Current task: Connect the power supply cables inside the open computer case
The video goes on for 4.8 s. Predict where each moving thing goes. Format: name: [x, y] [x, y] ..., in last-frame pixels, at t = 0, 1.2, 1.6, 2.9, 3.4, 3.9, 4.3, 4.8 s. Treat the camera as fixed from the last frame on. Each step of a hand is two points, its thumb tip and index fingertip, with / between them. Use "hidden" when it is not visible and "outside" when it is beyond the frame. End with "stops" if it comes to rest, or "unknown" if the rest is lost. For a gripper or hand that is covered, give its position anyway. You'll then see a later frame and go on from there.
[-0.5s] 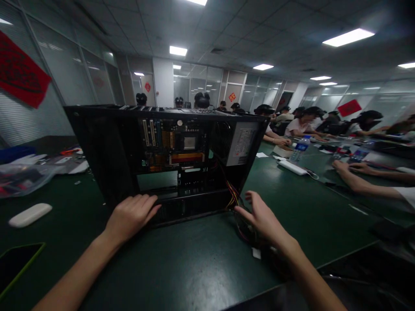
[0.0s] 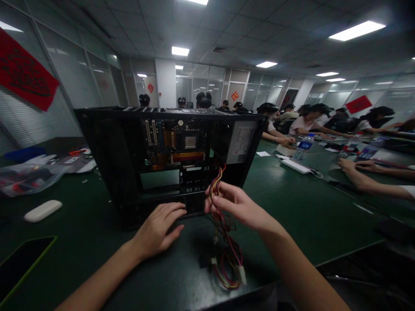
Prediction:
bundle of multicolored power supply cables: [224, 225] [256, 181] [265, 186] [247, 198] [218, 197] [222, 195] [258, 203] [234, 186]
left hand: [178, 225]/[186, 213] [201, 183]/[200, 183] [202, 184]/[204, 189] unknown
right hand: [211, 197]/[206, 196] [258, 143]/[256, 159] [262, 143]/[261, 162] [227, 167]/[228, 179] [205, 186]/[204, 188] [212, 173]/[217, 183] [275, 180]/[261, 177] [236, 156]/[226, 156]

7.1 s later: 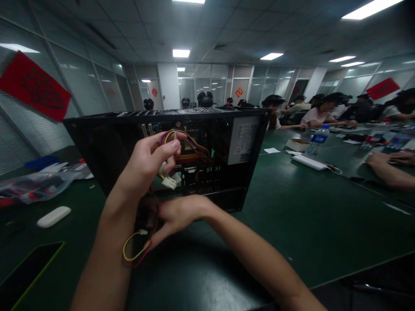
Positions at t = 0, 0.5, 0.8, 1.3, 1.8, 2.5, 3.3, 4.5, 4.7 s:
bundle of multicolored power supply cables: [172, 168] [181, 159] [174, 171] [181, 179] [191, 186] [188, 173] [187, 177] [197, 182] [198, 182]
left hand: [182, 144]/[186, 139] [185, 153]/[182, 140] [168, 165]/[167, 164] [164, 186]/[167, 181] [184, 186]/[189, 185] [174, 190]/[177, 191] [186, 171]/[189, 155] [194, 186]/[198, 155] [195, 189]/[199, 159]
right hand: [151, 254]/[146, 239] [172, 157]/[171, 155] [173, 186]/[174, 188] [193, 173]/[195, 175] [201, 188]/[198, 188] [192, 144]/[192, 157] [186, 155]/[187, 167] [185, 154]/[182, 150] [186, 155]/[182, 151]

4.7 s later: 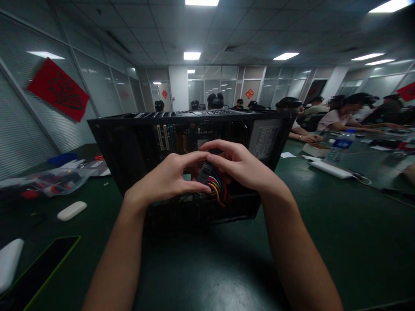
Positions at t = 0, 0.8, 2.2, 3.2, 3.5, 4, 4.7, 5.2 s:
bundle of multicolored power supply cables: [215, 186] [216, 186] [203, 182] [204, 177] [202, 182] stops
left hand: [212, 193]/[215, 161] [210, 189]/[213, 160] [203, 186]/[203, 162] [194, 164]/[195, 156] [197, 170]/[198, 166] [195, 175]/[198, 173] stops
right hand: [204, 158]/[198, 153] [203, 159]/[197, 156] [192, 175]/[186, 157] [209, 161]/[199, 155] [208, 175]/[202, 174] [208, 179]/[207, 177] [211, 180]/[209, 178] [207, 174]/[204, 173]

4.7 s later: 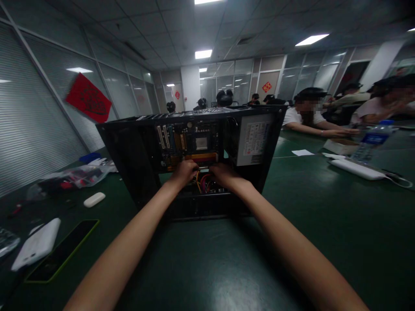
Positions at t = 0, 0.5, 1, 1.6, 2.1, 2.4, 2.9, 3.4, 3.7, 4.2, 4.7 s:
left hand: [197, 171]/[199, 170] [196, 172]/[197, 172] [197, 172]/[198, 172] [198, 170]/[201, 171] [198, 170]/[200, 173] [198, 170]/[201, 173] [198, 171]/[201, 173] [199, 170]/[201, 172] [198, 170]/[200, 172] [195, 171]/[198, 173] [182, 203]/[173, 199]
right hand: [211, 177]/[210, 175] [206, 171]/[204, 170] [204, 170]/[204, 170] [206, 170]/[205, 168] [208, 171]/[207, 169] [210, 172]/[207, 168] [211, 171]/[210, 169] [210, 171]/[210, 172] [211, 170]/[210, 172] [211, 170]/[210, 171] [217, 200]/[228, 190]

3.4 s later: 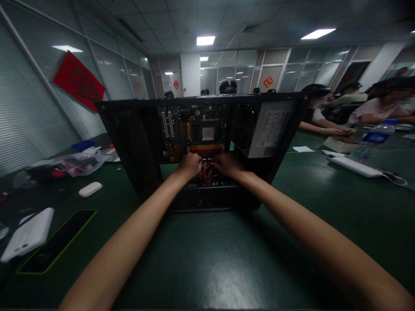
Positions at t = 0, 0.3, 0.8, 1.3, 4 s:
black open computer case: [200, 155] [200, 154] [201, 156] [202, 162] [296, 146]
bundle of multicolored power supply cables: [207, 174] [207, 172] [206, 173] [264, 166] [264, 166]
left hand: [202, 162]/[204, 164] [202, 162]/[203, 164] [199, 163]/[201, 164] [185, 194]/[175, 190] [305, 185]/[300, 177]
right hand: [214, 163]/[213, 164] [215, 163]/[213, 164] [215, 162]/[213, 163] [222, 193]/[233, 183] unknown

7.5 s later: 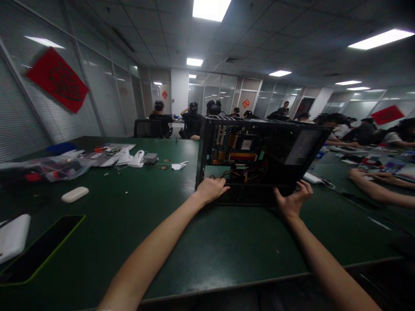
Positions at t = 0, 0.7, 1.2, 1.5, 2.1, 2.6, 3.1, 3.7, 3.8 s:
black open computer case: [255, 162] [183, 169] [169, 165] [170, 163] [178, 166] stops
bundle of multicolored power supply cables: [239, 174] [239, 174] [239, 174] [239, 174] [177, 179] [182, 171] [181, 173] [191, 169] [196, 163]
left hand: [228, 189]/[221, 185] [169, 206]/[161, 206] [163, 200]/[150, 203] [161, 199]/[150, 202] [159, 198]/[150, 198] [162, 199]/[153, 199] [166, 198]/[157, 196] [184, 172]/[189, 172] [183, 167]/[187, 168]

